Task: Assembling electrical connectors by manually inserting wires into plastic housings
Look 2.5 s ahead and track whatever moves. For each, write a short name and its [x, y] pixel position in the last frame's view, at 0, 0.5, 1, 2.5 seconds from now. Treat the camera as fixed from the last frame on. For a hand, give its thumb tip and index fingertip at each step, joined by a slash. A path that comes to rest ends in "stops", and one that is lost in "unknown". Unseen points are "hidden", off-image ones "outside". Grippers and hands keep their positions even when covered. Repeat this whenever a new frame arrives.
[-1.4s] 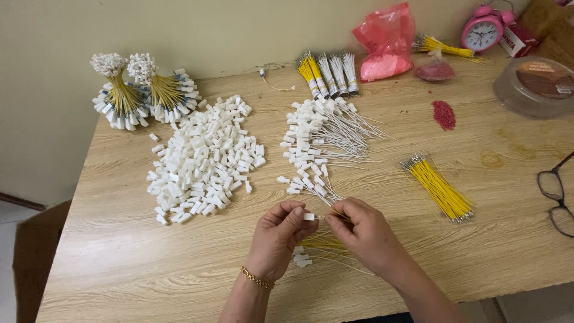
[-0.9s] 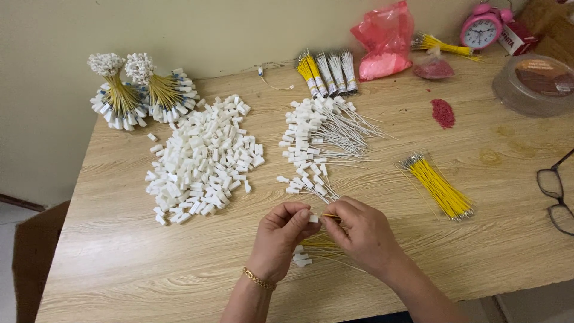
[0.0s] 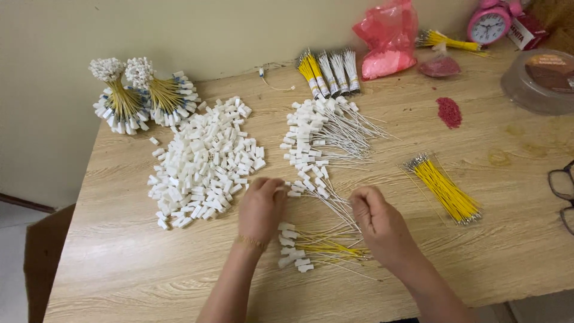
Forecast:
white connector housing with wire: [287, 184] [273, 182] [301, 221] [318, 225]
small bunch of yellow wires: [344, 215] [351, 211] [328, 217] hidden
left hand: [283, 191]/[283, 185] [277, 186]/[275, 177] [306, 227]/[303, 217] [312, 228]/[311, 221]
right hand: [352, 203]/[350, 204] [334, 213]/[331, 210] [327, 219]/[327, 220] [326, 224]/[330, 227]

